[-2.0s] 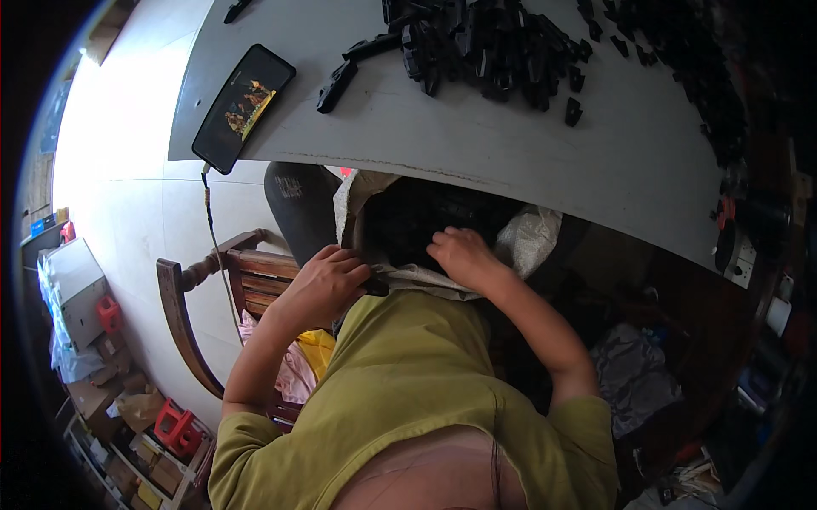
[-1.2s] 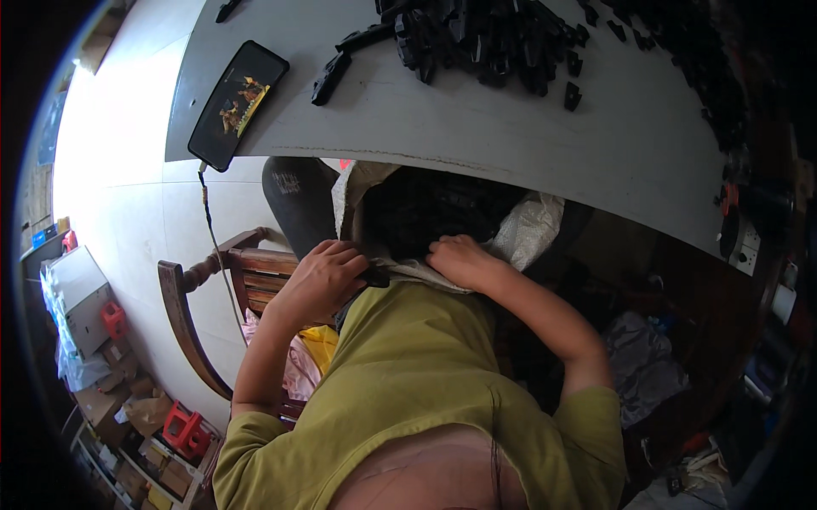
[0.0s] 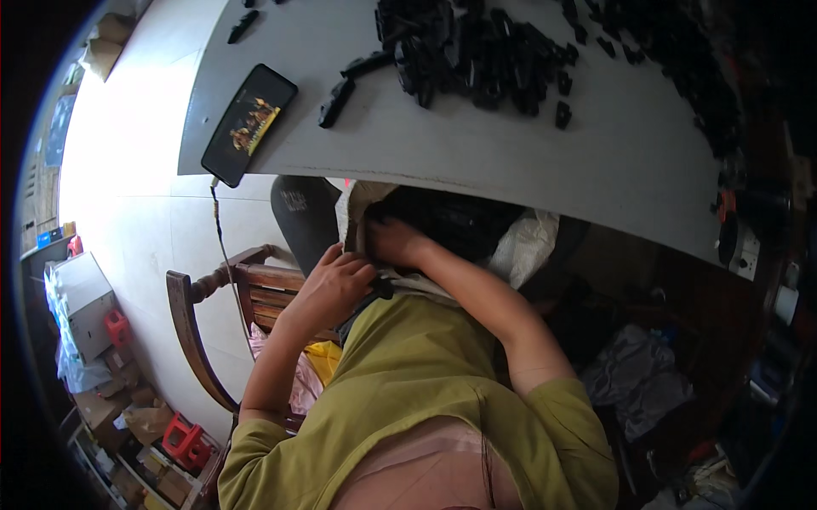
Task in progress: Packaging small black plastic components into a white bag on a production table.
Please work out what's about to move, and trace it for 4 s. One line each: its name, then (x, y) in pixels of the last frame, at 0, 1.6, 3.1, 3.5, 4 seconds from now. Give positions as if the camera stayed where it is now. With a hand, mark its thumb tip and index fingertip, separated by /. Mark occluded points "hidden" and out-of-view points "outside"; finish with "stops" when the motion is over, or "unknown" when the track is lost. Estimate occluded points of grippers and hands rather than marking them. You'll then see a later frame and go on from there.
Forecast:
long black plastic piece: (380, 287) (447, 173) hidden hidden hidden
long black plastic piece: hidden hidden (443, 149) (465, 163) (458, 168)
short black plastic clip: (562, 115) (562, 115) (583, 149) (500, 164) (499, 169)
left hand: (367, 289)/(371, 274) (444, 188)/(441, 169) (423, 142)/(424, 121) (459, 184)/(461, 162) (445, 185)/(453, 164)
right hand: (380, 250)/(376, 244) (476, 180)/(477, 159) (579, 148)/(578, 126) (490, 163)/(489, 141) (486, 171)/(479, 147)

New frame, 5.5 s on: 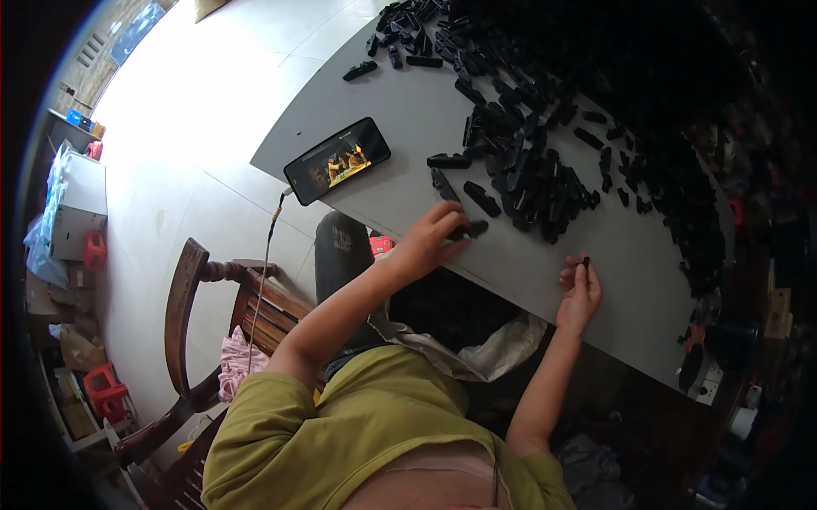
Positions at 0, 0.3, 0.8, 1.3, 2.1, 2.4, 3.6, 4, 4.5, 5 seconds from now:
long black plastic piece: (470, 229) (492, 260) (474, 258) (475, 275) hidden hidden hidden hidden hidden hidden
long black plastic piece: (444, 186) (444, 186) (444, 186) (444, 186) (471, 217) (486, 257) hidden hidden hidden hidden
long black plastic piece: (481, 199) (481, 199) (481, 199) (481, 199) (481, 199) (481, 199) (481, 205) (489, 245) (489, 259) (486, 262)
short black plastic clip: (585, 263) (515, 271) (498, 274) (492, 282) hidden hidden hidden hidden hidden hidden
short black plastic clip: hidden hidden hidden (591, 205) (563, 278) (515, 275) hidden hidden hidden hidden
short black plastic clip: hidden hidden hidden hidden hidden hidden (587, 224) (593, 258) (518, 275) (510, 280)
left hand: (465, 246)/(467, 229) (479, 261)/(487, 248) (469, 267)/(479, 253) (465, 280)/(473, 267) (466, 230)/(468, 211) (476, 262)/(483, 249) (473, 207)/(480, 195) (476, 258)/(485, 245) (474, 264)/(482, 252) (475, 269)/(485, 257)
right hand: (582, 265)/(582, 252) (505, 267)/(511, 250) (483, 274)/(489, 256) (590, 208)/(597, 194) (559, 273)/(568, 266) (503, 272)/(512, 259) (583, 221)/(590, 209) (596, 259)/(600, 242) (506, 272)/(513, 256) (497, 277)/(502, 262)

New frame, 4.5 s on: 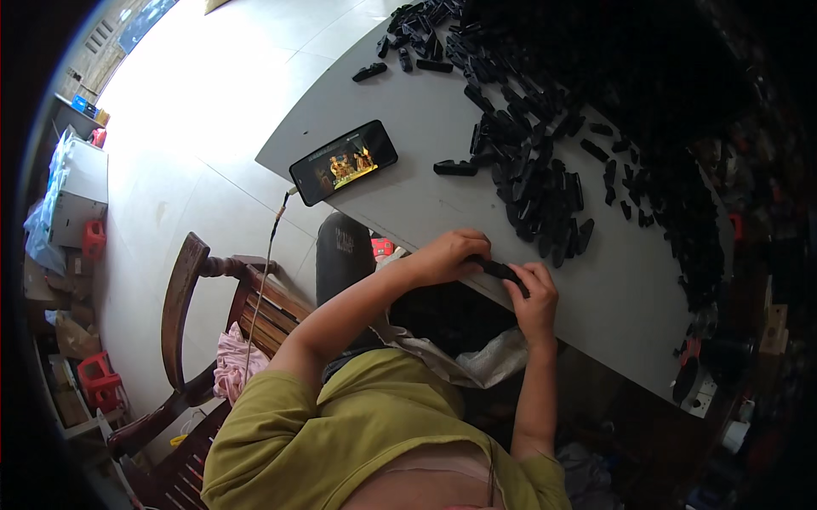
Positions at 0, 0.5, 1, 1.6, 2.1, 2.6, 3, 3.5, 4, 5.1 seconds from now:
long black plastic piece: (454, 168) (454, 168) (454, 168) (454, 168) (468, 199) (481, 217) (485, 247) (500, 273) (496, 269) hidden
short black plastic clip: hidden hidden hidden (609, 203) (580, 274) (581, 276) (556, 298) (525, 279) (523, 290) hidden
left hand: (475, 271)/(484, 259) (476, 276)/(487, 264) (477, 279)/(487, 269) (476, 255)/(475, 248) (446, 208)/(453, 197) (467, 226)/(470, 211) (465, 256)/(475, 247) (490, 285)/(499, 273) (494, 279)/(499, 265) (494, 240)/(509, 223)
right hand: (507, 280)/(514, 264) (498, 284)/(504, 269) (493, 287)/(500, 270) (602, 202)/(618, 192) (578, 271)/(586, 254) (574, 274)/(583, 264) (551, 292)/(561, 288) (513, 274)/(520, 263) (513, 287)/(523, 274) (594, 275)/(608, 267)

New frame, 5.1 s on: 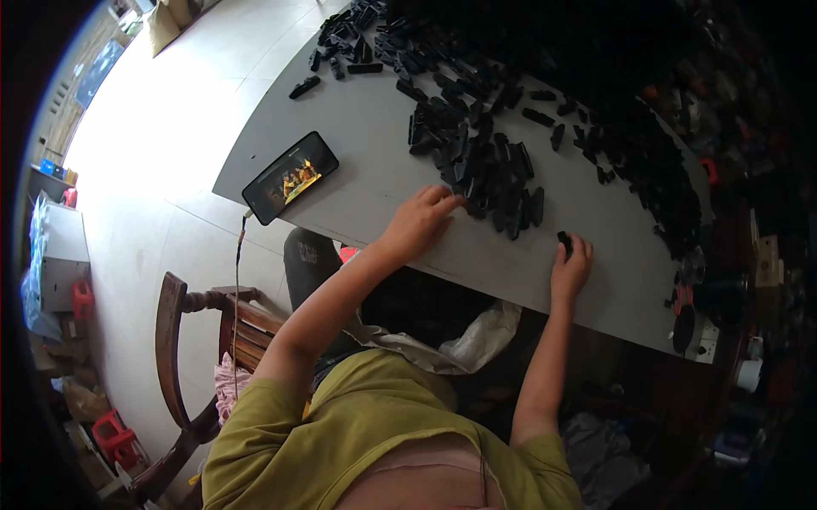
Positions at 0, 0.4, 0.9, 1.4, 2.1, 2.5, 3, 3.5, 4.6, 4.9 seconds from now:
long black plastic piece: hidden (453, 214) (456, 253) (452, 278) hidden hidden hidden hidden hidden hidden
long black plastic piece: hidden hidden hidden hidden hidden hidden hidden (428, 223) (430, 256) (434, 265)
short black plastic clip: (566, 244) (559, 254) (491, 266) hidden hidden hidden hidden hidden hidden hidden
short black plastic clip: hidden hidden hidden hidden hidden hidden hidden (503, 258) (469, 267) (463, 276)
left hand: (447, 226)/(458, 206) (450, 228)/(452, 212) (447, 258)/(457, 246) (437, 280)/(448, 270) (440, 278)/(425, 276) (447, 268)/(439, 265) (453, 244)/(476, 227) (424, 241)/(427, 221) (430, 273)/(435, 254) (425, 273)/(434, 256)
right hand: (560, 243)/(573, 231) (559, 256)/(559, 240) (478, 268)/(485, 248) (470, 279)/(474, 261) (574, 140)/(592, 131) (539, 182)/(547, 163) (493, 193)/(509, 176) (497, 254)/(504, 241) (460, 268)/(460, 254) (453, 270)/(458, 256)

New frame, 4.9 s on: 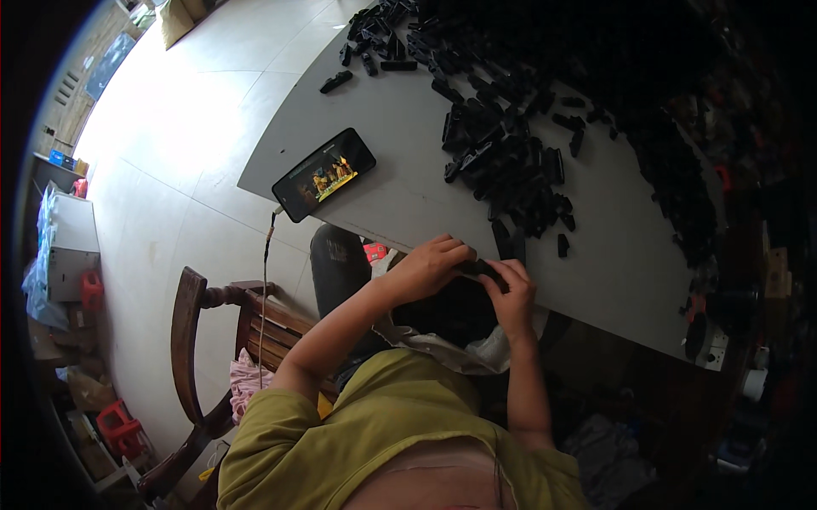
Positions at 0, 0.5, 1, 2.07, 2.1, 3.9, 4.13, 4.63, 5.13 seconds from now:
long black plastic piece: (502, 238) (502, 238) (502, 238) (484, 274) (484, 273) hidden hidden hidden hidden
long black plastic piece: (517, 245) (517, 245) (517, 245) (517, 245) (517, 245) (479, 275) hidden hidden hidden
long black plastic piece: hidden hidden hidden hidden hidden hidden hidden (488, 217) (469, 250)
short black plastic clip: (563, 245) (563, 245) (564, 245) (510, 286) (510, 286) hidden hidden hidden hidden
short black plastic clip: hidden hidden hidden hidden hidden hidden (550, 224) (535, 251) (503, 264)
left hand: (460, 274)/(470, 258) (450, 272)/(458, 261) (464, 280)/(477, 265) (472, 276)/(482, 264) (472, 276)/(482, 264) (476, 276)/(485, 263) (496, 233)/(500, 214) (483, 223)/(486, 212) (455, 258)/(465, 243)
right hand: (487, 272)/(492, 258) (480, 283)/(486, 264) (556, 245)/(564, 239) (498, 287)/(503, 269) (496, 286)/(502, 269) (509, 265)/(512, 251) (548, 227)/(552, 212) (532, 250)/(541, 239) (493, 265)/(498, 250)

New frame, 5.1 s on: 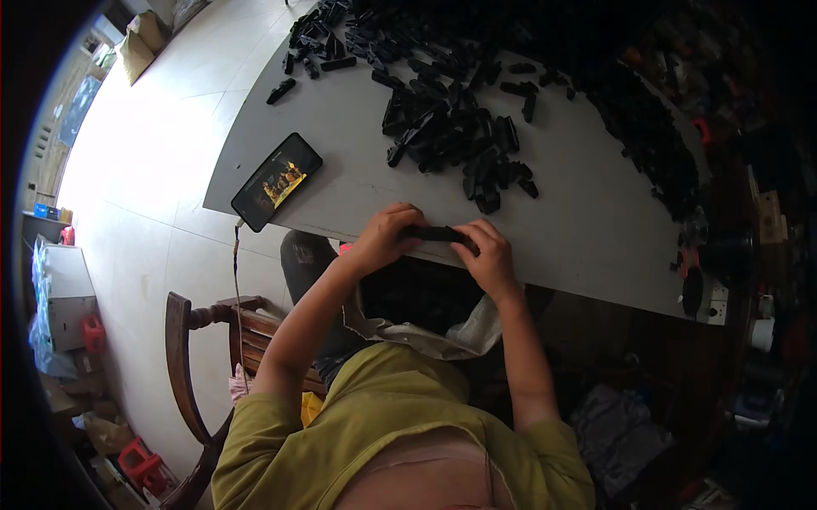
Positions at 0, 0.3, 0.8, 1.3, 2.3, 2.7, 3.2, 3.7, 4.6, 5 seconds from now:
long black plastic piece: hidden hidden (479, 171) (447, 222) (444, 262) (444, 262) (444, 262) (444, 262) hidden hidden
long black plastic piece: hidden hidden hidden hidden hidden (431, 205) (444, 225) (444, 230) hidden hidden
long black plastic piece: hidden hidden hidden hidden hidden (415, 172) (415, 172) (415, 172) (457, 201) (444, 219)
short black plastic clip: hidden hidden (490, 202) (483, 237) hidden hidden hidden hidden hidden hidden
short black plastic clip: hidden hidden hidden hidden (490, 200) (509, 208) (492, 206) (477, 239) hidden hidden
short black plastic clip: hidden hidden hidden hidden hidden hidden hidden (494, 202) (513, 212) (477, 231)
left hand: (416, 243)/(424, 226) (420, 248)/(428, 235) (462, 198)/(476, 185) (448, 232)/(450, 210) (437, 167)/(433, 155) (422, 198)/(421, 193) (433, 230)/(436, 217) (436, 235)/(442, 220) (460, 221)/(466, 204) (437, 225)/(442, 211)
right hand: (456, 244)/(459, 229) (449, 255)/(453, 243) (492, 224)/(483, 209) (469, 239)/(478, 223) (493, 206)/(503, 195) (510, 215)/(508, 199) (503, 215)/(503, 216) (467, 242)/(468, 223) (515, 212)/(510, 202) (468, 231)/(474, 216)

